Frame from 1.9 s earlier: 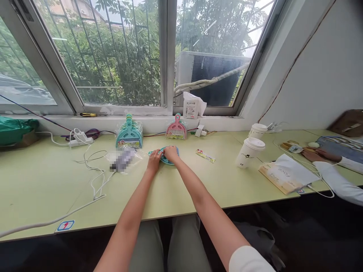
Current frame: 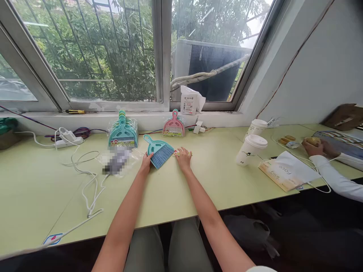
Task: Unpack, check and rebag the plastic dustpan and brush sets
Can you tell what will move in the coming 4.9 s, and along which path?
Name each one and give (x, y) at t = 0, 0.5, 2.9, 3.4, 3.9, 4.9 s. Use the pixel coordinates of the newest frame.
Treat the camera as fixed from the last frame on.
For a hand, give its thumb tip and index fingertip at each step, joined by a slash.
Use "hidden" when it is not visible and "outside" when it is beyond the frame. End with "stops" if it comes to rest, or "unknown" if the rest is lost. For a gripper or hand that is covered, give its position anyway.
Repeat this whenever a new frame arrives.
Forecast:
teal plastic dustpan: (158, 152) (159, 152) (165, 152) (165, 153) (164, 154) (172, 149)
teal brush with blue bristles: (159, 152) (160, 152) (164, 150) (163, 151) (163, 153) (171, 147)
colorful paper label strip: (178, 153) (186, 152) (170, 152) (169, 154) (169, 155) (176, 151)
clear plastic bag: (120, 159) (120, 159) (120, 159) (120, 159) (120, 159) (145, 154)
right hand: (176, 154)/(177, 150) (185, 155)/(185, 149) (171, 154)/(173, 151) (171, 154)/(172, 151) (170, 155)/(172, 151) (177, 152)/(180, 149)

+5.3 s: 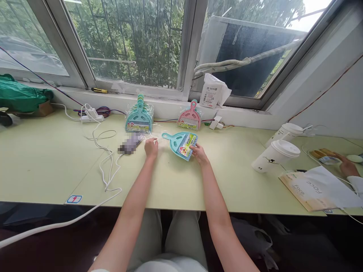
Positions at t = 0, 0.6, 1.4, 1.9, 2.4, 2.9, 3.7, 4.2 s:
teal plastic dustpan: (181, 144) (177, 145) (175, 144) (180, 140) (184, 138) (185, 136) (183, 135) (182, 134)
teal brush with blue bristles: (180, 142) (175, 144) (174, 143) (179, 138) (183, 137) (184, 134) (182, 133) (181, 133)
clear plastic bag: (149, 138) (154, 135) (161, 129) (170, 132) (177, 131) (180, 131) (178, 132) (178, 134)
left hand: (157, 141)/(158, 139) (159, 137)/(161, 136) (158, 137)/(161, 136) (169, 138)/(169, 137) (174, 140)/(178, 141) (179, 143)/(180, 141) (178, 141)/(176, 137) (175, 141)/(173, 139)

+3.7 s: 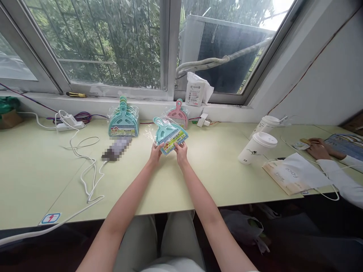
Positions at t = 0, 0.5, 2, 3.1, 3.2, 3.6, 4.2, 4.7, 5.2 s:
teal plastic dustpan: (170, 136) (168, 136) (159, 141) (168, 136) (168, 135) (169, 135) (162, 137) (163, 141) (168, 143)
teal brush with blue bristles: (168, 134) (167, 134) (157, 139) (167, 134) (167, 134) (168, 133) (161, 136) (163, 140) (168, 141)
colorful paper label strip: (173, 141) (171, 142) (164, 145) (173, 142) (173, 142) (173, 141) (164, 143) (164, 147) (169, 149)
clear plastic bag: (164, 134) (165, 135) (159, 142) (169, 140) (169, 140) (170, 139) (163, 143) (163, 143) (168, 145)
right hand: (175, 143)/(178, 139) (173, 144)/(176, 140) (167, 145)/(168, 141) (174, 143)/(176, 139) (174, 143)/(176, 139) (174, 143)/(177, 139) (176, 146)/(176, 143) (178, 142)/(176, 141) (179, 146)/(181, 140)

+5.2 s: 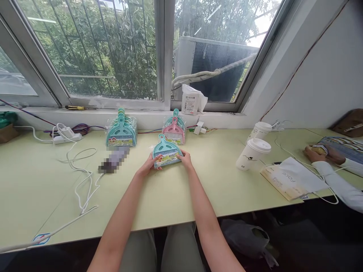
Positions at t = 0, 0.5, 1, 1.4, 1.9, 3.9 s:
teal plastic dustpan: (166, 153) (170, 146) (192, 140) (191, 140) (193, 139) (169, 155)
teal brush with blue bristles: (166, 150) (170, 145) (192, 138) (192, 139) (193, 137) (168, 153)
colorful paper label strip: (167, 159) (170, 155) (189, 146) (189, 146) (189, 144) (170, 160)
clear plastic bag: (166, 154) (170, 149) (191, 141) (191, 142) (191, 140) (169, 157)
bagged pink dustpan and brush set: (174, 131) (174, 131) (174, 131) (169, 147) (174, 145) (167, 142)
left hand: (162, 156)/(159, 151) (161, 156)/(159, 154) (162, 160)/(161, 150) (164, 158)/(165, 158) (166, 154)/(169, 156) (158, 156)/(160, 157)
right hand: (177, 155)/(178, 149) (179, 153)/(183, 148) (194, 150)/(197, 149) (195, 149)/(197, 148) (195, 148)/(197, 147) (180, 157)/(179, 153)

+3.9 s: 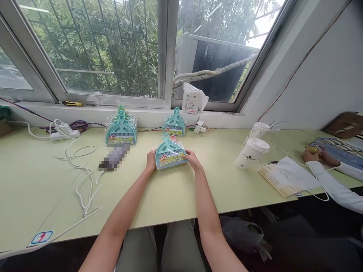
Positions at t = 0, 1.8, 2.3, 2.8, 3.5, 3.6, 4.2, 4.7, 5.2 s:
teal plastic dustpan: (170, 153) (174, 125) (176, 125) (174, 124) (175, 124) (175, 124) (175, 123) (174, 126) (175, 126)
teal brush with blue bristles: (169, 151) (175, 124) stops
colorful paper label strip: (171, 159) (174, 132) stops
clear plastic bag: (170, 155) (174, 126) (175, 127) (174, 125) (175, 125) (175, 126) (174, 124) (173, 127) (175, 128)
bagged pink dustpan and brush set: (174, 141) (178, 112) (178, 114) (177, 112) (177, 112) (177, 112) (177, 112) hidden hidden
left hand: (159, 154)/(161, 155) (167, 129)/(163, 122) (169, 129)/(165, 122) (169, 129)/(167, 125) (170, 132)/(165, 124) (171, 132)/(166, 124) (168, 127)/(162, 123) (164, 152)/(165, 146) (161, 156)/(162, 150)
right hand: (181, 155)/(180, 151) (182, 130)/(185, 125) (178, 131)/(186, 125) (180, 129)/(186, 125) (180, 129)/(188, 122) (180, 128)/(188, 122) (178, 127)/(184, 120) (176, 132)/(178, 125) (171, 153)/(167, 151)

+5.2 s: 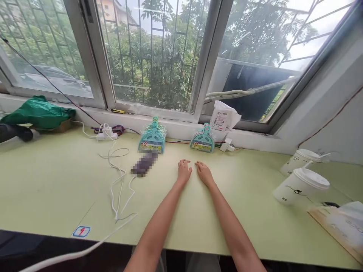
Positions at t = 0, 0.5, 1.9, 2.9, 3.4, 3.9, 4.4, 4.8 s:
bagged teal dustpan and brush set: (151, 141) (151, 141) (151, 141) (153, 141) (197, 149) (196, 167) (198, 161) (205, 165)
left hand: (190, 168)/(191, 163) (187, 168)/(190, 165) (193, 170)/(196, 168) (169, 160)/(173, 158) (177, 153)/(184, 156) (192, 164)/(191, 164) (191, 162)/(189, 157) (195, 165)/(193, 161)
right hand: (199, 168)/(195, 164) (199, 169)/(195, 165) (204, 149)/(201, 149) (166, 146)/(166, 145) (206, 160)/(206, 160) (213, 171)/(213, 167) (211, 170)/(207, 172) (215, 170)/(217, 168)

